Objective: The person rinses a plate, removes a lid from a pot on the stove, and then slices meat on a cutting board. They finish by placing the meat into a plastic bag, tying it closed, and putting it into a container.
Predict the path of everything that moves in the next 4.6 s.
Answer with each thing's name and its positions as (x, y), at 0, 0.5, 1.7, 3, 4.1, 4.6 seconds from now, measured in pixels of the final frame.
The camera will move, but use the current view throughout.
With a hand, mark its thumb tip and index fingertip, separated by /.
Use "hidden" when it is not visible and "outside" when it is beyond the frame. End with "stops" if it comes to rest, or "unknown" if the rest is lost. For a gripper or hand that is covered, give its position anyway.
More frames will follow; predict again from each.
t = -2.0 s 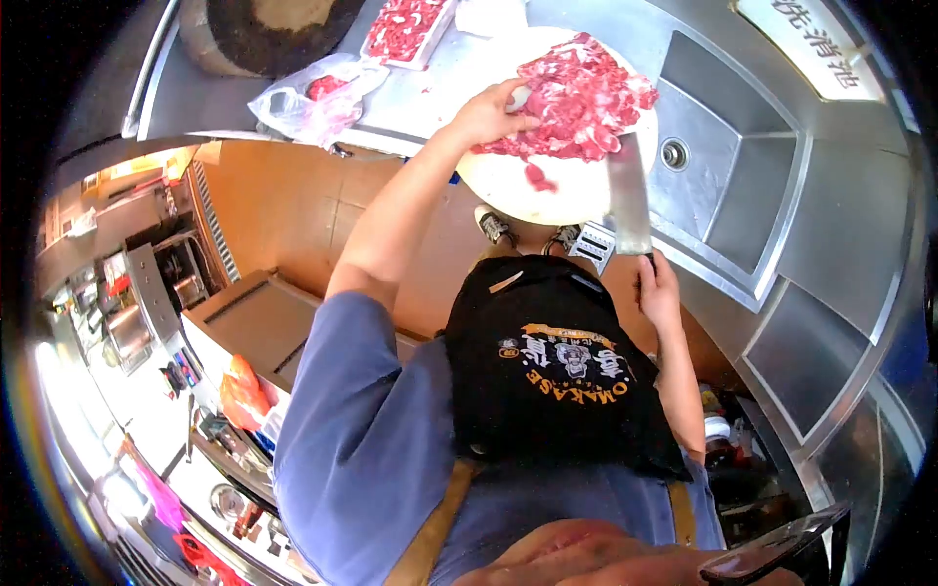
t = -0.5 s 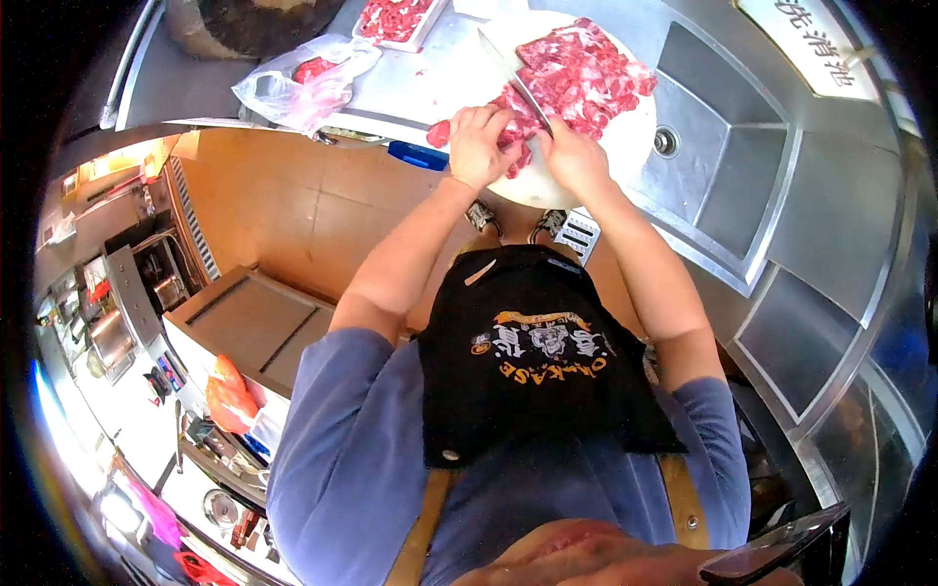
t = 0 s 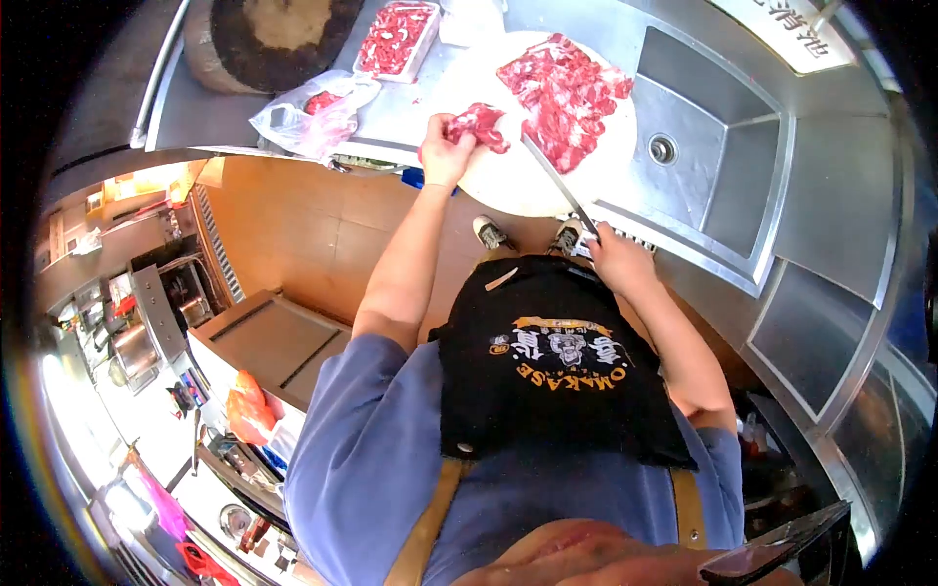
steel cleaver with dark handle: (557, 182) (655, 99) (579, 15) stops
broad marbled chunk of raw meat: (566, 129) (566, 129) (566, 129) (554, 131) (571, 141) (596, 116)
fatty piece of raw meat: (538, 67) (538, 67) (519, 60) (466, 82) stops
long tapered piece of raw meat: (478, 126) (417, 141) (444, 109) (443, 92) stops
clear plastic bag: (473, 21) (473, 21) (473, 21) (472, 2) (495, 2) outside
left hand: (468, 134)/(458, 124) (386, 142)/(404, 117) (447, 105)/(458, 104) (483, 41)/(483, 28) outside outside
right hand: (590, 243)/(600, 235) (683, 167)/(682, 141) (548, 70)/(534, 45) (555, 134)/(584, 113) (603, 147)/(611, 134) (643, 122)/(636, 92)

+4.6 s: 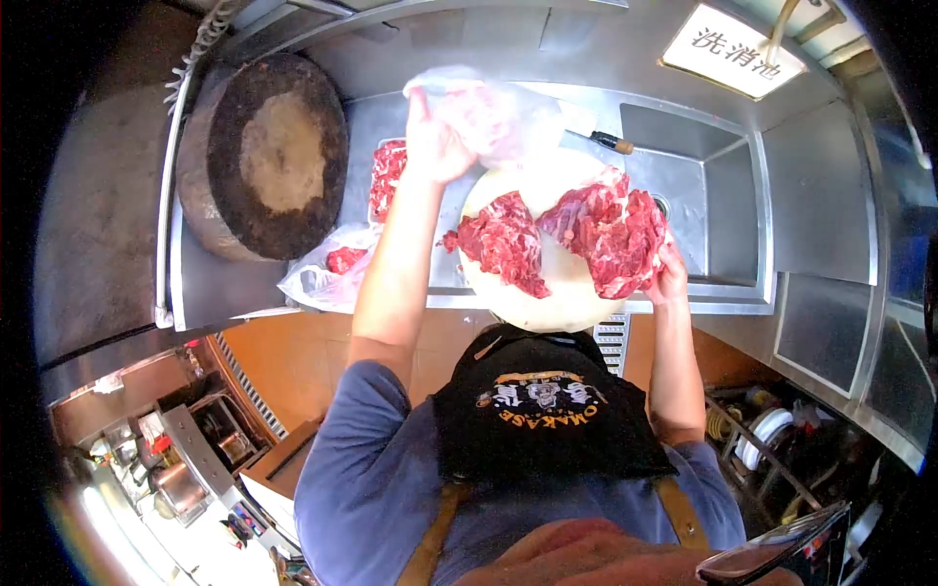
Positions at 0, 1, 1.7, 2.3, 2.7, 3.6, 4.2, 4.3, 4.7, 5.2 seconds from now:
broad marbled chunk of raw meat: (623, 246) (575, 166) (491, 187) (487, 170) (495, 143) (488, 142) (488, 142) (488, 142) (488, 142) hidden
purplish slab of raw meat: (577, 208) (577, 208) (577, 208) (577, 208) (577, 208) (573, 226) (513, 159) (493, 153) (486, 118) (462, 142)
clear plastic bag: (487, 117) (455, 181) (469, 200) (477, 174) (473, 132) (499, 130) (475, 137) (469, 134) (469, 129) (468, 138)
left hand: (415, 87)/(478, 84) (399, 168)/(440, 149) (428, 193)/(463, 172) (429, 156)/(467, 142) (433, 132)/(430, 98) (477, 131)/(439, 130) (438, 149)/(429, 147) (438, 151)/(433, 148) (425, 158)/(432, 156) (422, 153)/(429, 152)
right hand: (663, 244)/(646, 207) (591, 166)/(583, 150) (556, 171)/(542, 168) (545, 142)/(532, 114) (524, 117)/(512, 87) (587, 220)/(571, 196) (546, 147)/(533, 133) (525, 139)/(509, 132) (503, 116)/(493, 112) (502, 242)/(529, 195)

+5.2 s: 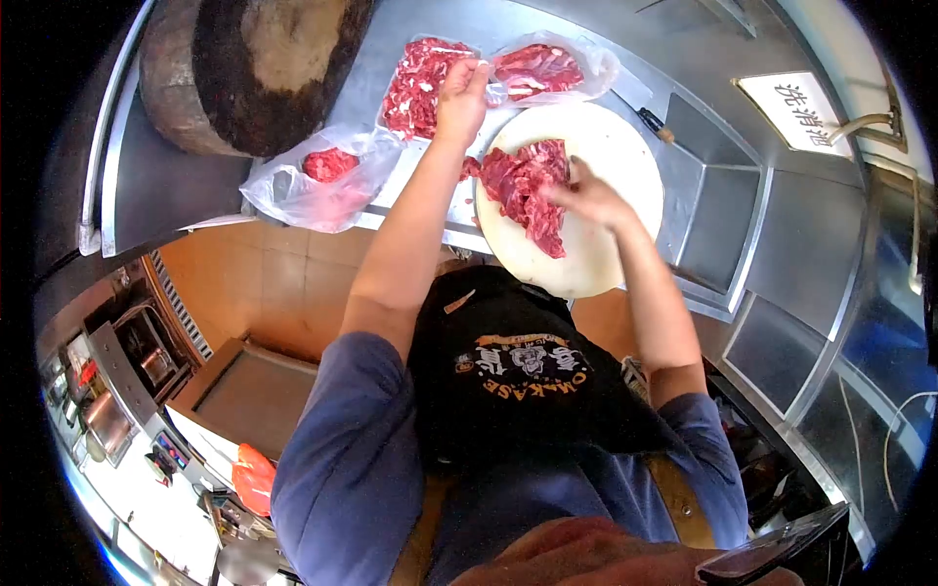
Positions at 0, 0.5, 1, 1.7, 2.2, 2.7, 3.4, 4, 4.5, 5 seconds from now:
fatty piece of raw meat: (539, 176) (605, 149) (520, 71) (512, 75) hidden hidden hidden hidden hidden hidden
long tapered piece of raw meat: (516, 198) (516, 198) (516, 198) (581, 96) (533, 74) (558, 76) (558, 76) (632, 129) (602, 239) hidden
clear plastic bag: (550, 70) (552, 71) (543, 71) (534, 71) (538, 73) (570, 68) (558, 76) (635, 120) (608, 231) (603, 259)
left hand: (484, 65)/(490, 66) (485, 66)/(491, 68) (477, 60)/(483, 62) (472, 81)/(466, 61) (486, 73)/(472, 49) (514, 38)/(499, 18) (503, 57)/(491, 36) (583, 58)/(579, 21) (563, 208)/(571, 190) (560, 229)/(546, 203)
right hand: (542, 193)/(575, 150) (616, 176)/(612, 129) (547, 99)/(541, 56) (599, 134)/(595, 78) (553, 88)/(569, 53) (658, 99)/(660, 92) (608, 86)/(612, 69) (774, 118)/(775, 103) (670, 213)/(659, 191) (588, 239)/(570, 196)

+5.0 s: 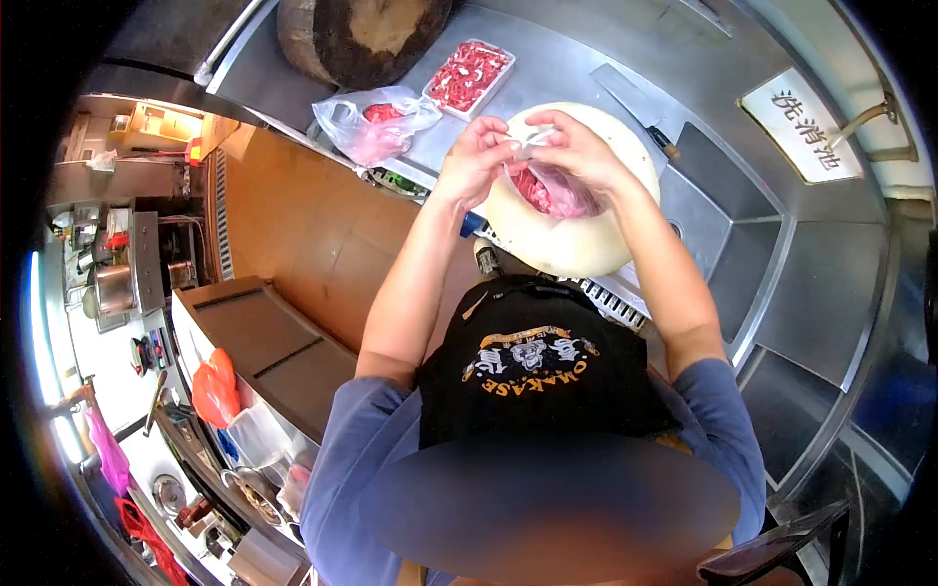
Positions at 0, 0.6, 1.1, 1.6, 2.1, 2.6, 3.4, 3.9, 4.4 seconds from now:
clear plastic bag: (554, 185) (562, 180) (557, 181) (551, 181) (530, 188) (536, 184) (312, 314) (339, 308) (470, 175)
clear rectangular plastic container: (258, 437) (258, 437) (258, 437) (258, 437) (258, 437) (258, 437) (258, 437) (281, 423) (312, 167)
left hand: (512, 143)/(507, 125) (497, 145)/(491, 156) (556, 166)/(565, 159) (493, 145)/(493, 142) (542, 168)/(545, 156) (372, 196)/(372, 193) (270, 438)/(290, 426) (309, 439)/(319, 446) (279, 234)/(269, 230)
right hand: (535, 154)/(527, 124) (610, 173)/(610, 180) (568, 172)/(556, 148) (575, 160)/(574, 147) (533, 177)/(537, 155) (552, 160)/(553, 166) (297, 284)/(299, 287) (333, 282)/(335, 285) (482, 158)/(474, 161)

